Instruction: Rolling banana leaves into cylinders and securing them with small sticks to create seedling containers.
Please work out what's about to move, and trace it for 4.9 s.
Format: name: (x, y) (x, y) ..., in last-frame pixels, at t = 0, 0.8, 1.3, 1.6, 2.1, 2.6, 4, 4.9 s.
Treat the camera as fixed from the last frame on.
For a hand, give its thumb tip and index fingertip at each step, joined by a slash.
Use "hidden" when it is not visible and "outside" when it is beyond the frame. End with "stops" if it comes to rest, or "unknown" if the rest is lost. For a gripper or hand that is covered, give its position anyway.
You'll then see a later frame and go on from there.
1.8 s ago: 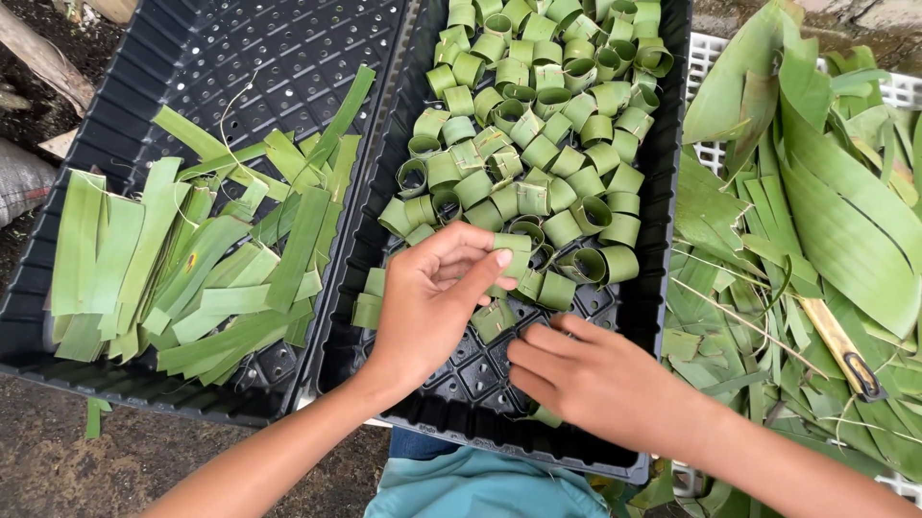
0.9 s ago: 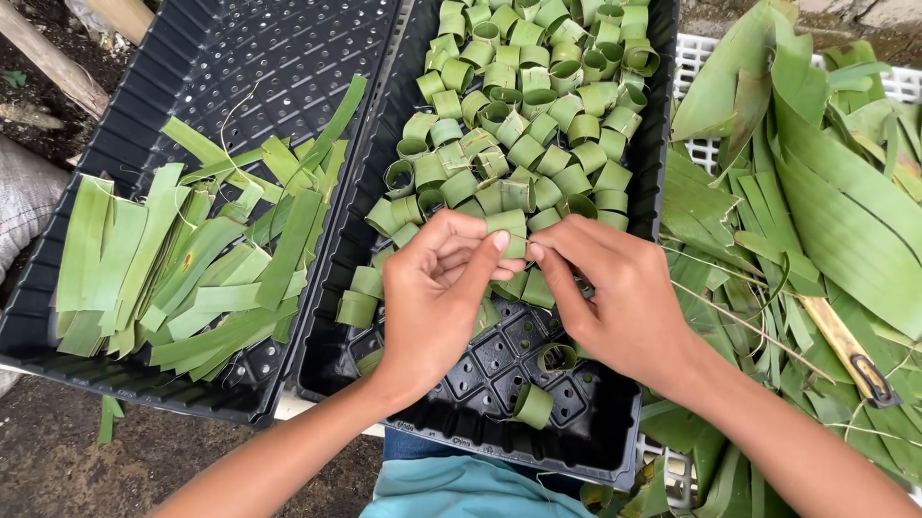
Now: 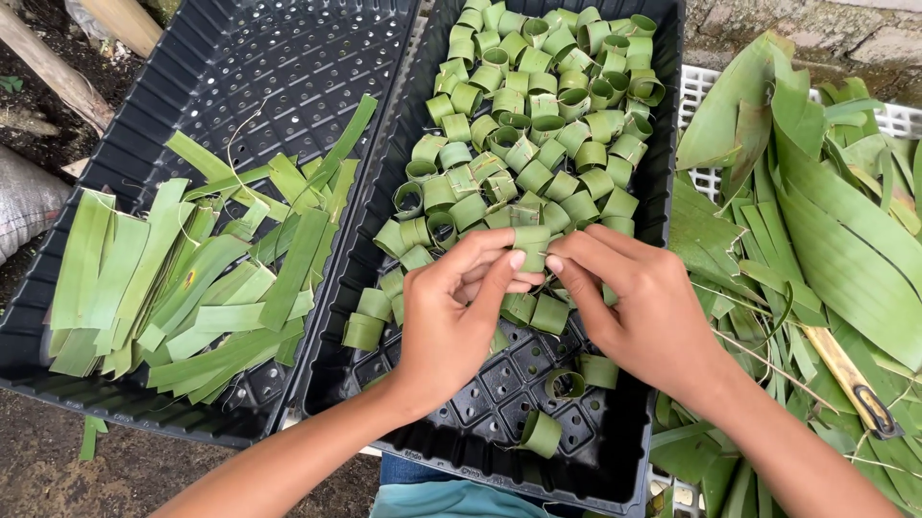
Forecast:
rolled banana leaf ring: (530, 248) (528, 258) (522, 260) (530, 258) (508, 263) (481, 273) hidden hidden
banana leaf strip with a yellow spot: (187, 269) (187, 269) (187, 269) (187, 269) (187, 269) (187, 269) (158, 274) (124, 284)
left hand: (520, 268)/(527, 243) (512, 275)/(530, 262) (521, 276)/(525, 277) (529, 279)/(529, 281) (503, 277)/(514, 270) (463, 299)/(470, 269) (164, 325)/(123, 278) (88, 300)/(81, 304)
right hand: (564, 271)/(558, 263) (553, 276)/(553, 281) (552, 282)/(549, 282) (554, 274)/(556, 289) (564, 286)/(563, 306) (520, 384)/(548, 387) (197, 272)/(149, 248) (163, 265)/(153, 256)

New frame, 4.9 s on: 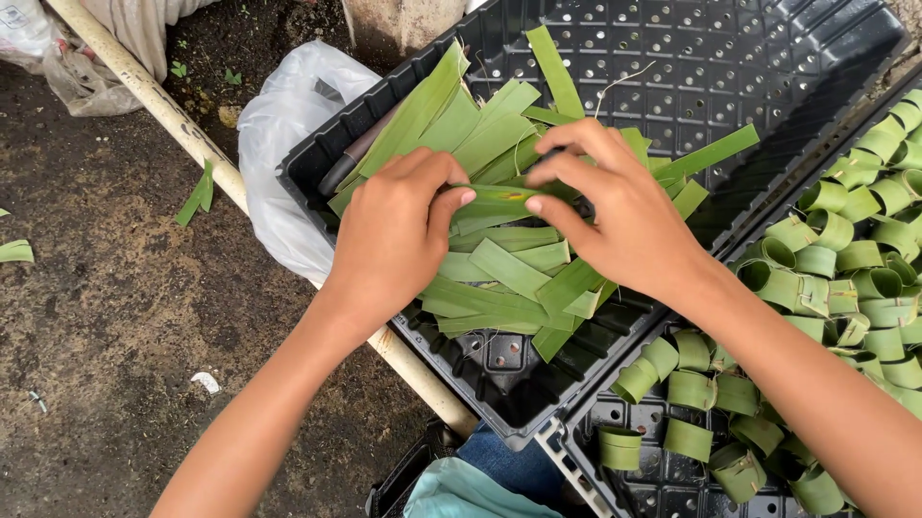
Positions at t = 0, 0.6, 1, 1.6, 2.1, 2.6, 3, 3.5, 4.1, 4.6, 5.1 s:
banana leaf strip with a yellow spot: (497, 200) (657, 231) (870, 377) outside outside outside outside outside outside outside outside
left hand: (458, 195)/(454, 196) (623, 269)/(626, 282) (794, 393)/(773, 420) outside (898, 477)/(889, 497) (872, 427)/(897, 444) (866, 431)/(891, 443) outside outside outside outside
right hand: (537, 204)/(536, 190) (662, 230)/(674, 229) (865, 359)/(904, 336) outside outside outside outside outside outside outside outside

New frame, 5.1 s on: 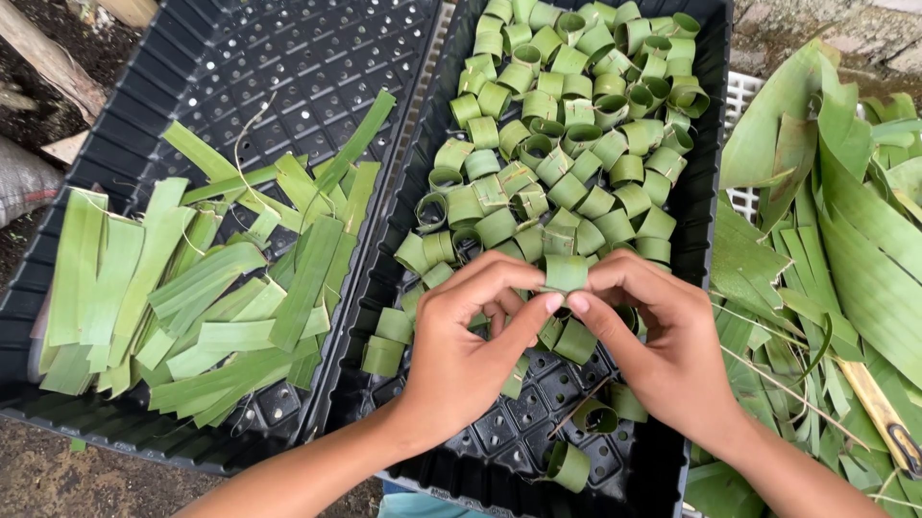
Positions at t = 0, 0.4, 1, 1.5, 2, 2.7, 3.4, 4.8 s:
banana leaf strip with a yellow spot: (565, 275) (565, 303) (548, 308) (523, 262) (517, 251) (530, 257) (535, 268) (531, 271)
thin wooden stick: (579, 407) (563, 413) (580, 323) (544, 275) (532, 267) (543, 283) (540, 294) (544, 274)
left hand: (552, 311)/(550, 296) (555, 330)/(551, 323) (540, 322)/(538, 318) (520, 277)/(524, 268) (519, 274)/(516, 271) (537, 295)/(527, 287) (532, 304)/(533, 300) (507, 273)/(522, 280)
right hand: (575, 306)/(573, 303) (636, 410)/(583, 374) (650, 358)/(628, 334) (562, 291)/(556, 292) (559, 286)/(545, 277) (563, 300)/(555, 294) (564, 304)/(548, 291) (568, 287)/(560, 292)

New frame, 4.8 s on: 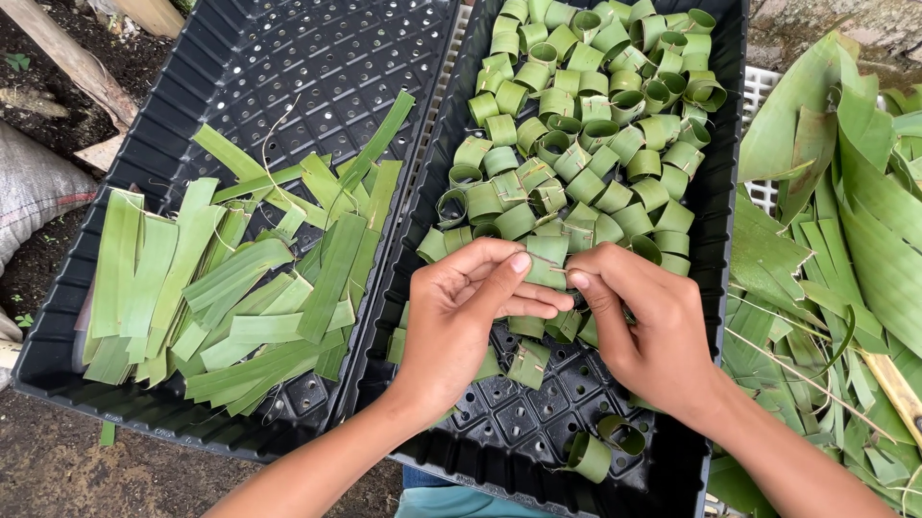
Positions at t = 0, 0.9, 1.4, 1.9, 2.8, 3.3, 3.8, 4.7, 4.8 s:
banana leaf strip with a yellow spot: (546, 262) (548, 263) (546, 258) (551, 261) (563, 298) (592, 375) (594, 412) stops
thin wooden stick: (559, 266) (559, 267) (560, 266) (568, 279) (605, 271) hidden hidden hidden hidden
left hand: (522, 265)/(537, 272) (534, 280)/(539, 260) (543, 285)/(550, 273) (559, 301)/(557, 297) (531, 314)/(545, 301) (458, 402)/(461, 409) (414, 508)/outside outside outside
right hand: (582, 278)/(575, 284) (580, 277)/(577, 289) (577, 281)/(569, 282) (583, 290)/(577, 295) (594, 305)/(610, 314) (627, 385)/(632, 376) (600, 333)/(594, 253) (627, 368)/(608, 357) (636, 378)/(623, 364)

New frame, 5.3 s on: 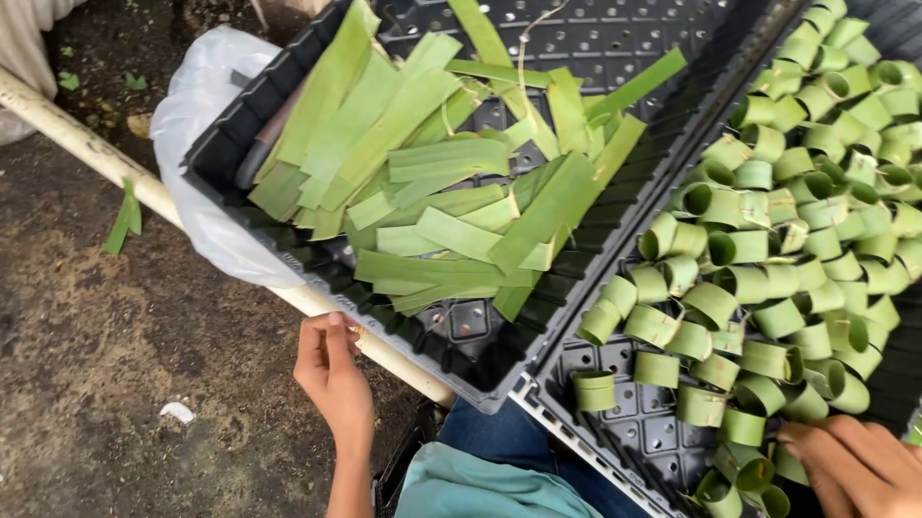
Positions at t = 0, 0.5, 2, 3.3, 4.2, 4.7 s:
dark green banana leaf strip: (545, 213) (545, 213) (545, 213) (858, 334) (817, 376) (813, 395)
black plastic tray of leaf strips: (483, 122) (476, 124) (495, 107) stops
left hand: (336, 319)/(356, 328) (358, 332)/(358, 316) (491, 242)/(480, 218) (866, 359)/(874, 376) (795, 381)/(799, 370) (796, 377)/(820, 346)
right hand: (805, 449)/(788, 435) (880, 421)/(859, 413) (561, 202)/(541, 158) (909, 330)/(919, 341) (845, 402)/(846, 362) (832, 433)/(847, 391)

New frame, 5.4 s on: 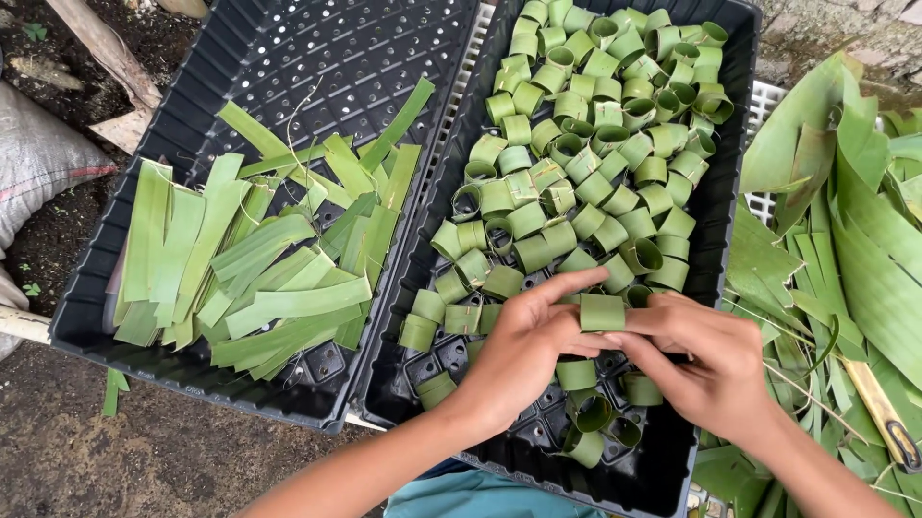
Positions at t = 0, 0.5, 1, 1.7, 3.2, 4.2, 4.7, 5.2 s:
dark green banana leaf strip: (602, 312) (602, 308) (560, 295) (572, 273) (587, 256) (571, 270) (572, 269) (580, 283)
thin wooden stick: hidden hidden (589, 295) (585, 291) (596, 270) (591, 283) (585, 284) (599, 295)
left hand: (575, 321)/(605, 276) (585, 335)/(587, 307) (550, 312)/(546, 289) (564, 294)/(557, 276) (573, 272)/(578, 253) (554, 268)/(564, 274) (553, 268)/(562, 272) (567, 290)/(584, 278)
right hand: (619, 336)/(621, 329) (616, 328)/(618, 332) (622, 330)/(596, 306) (600, 309)/(592, 304) (615, 294)/(607, 292) (610, 293)/(590, 306) (603, 298)/(595, 320) (614, 310)/(603, 309)

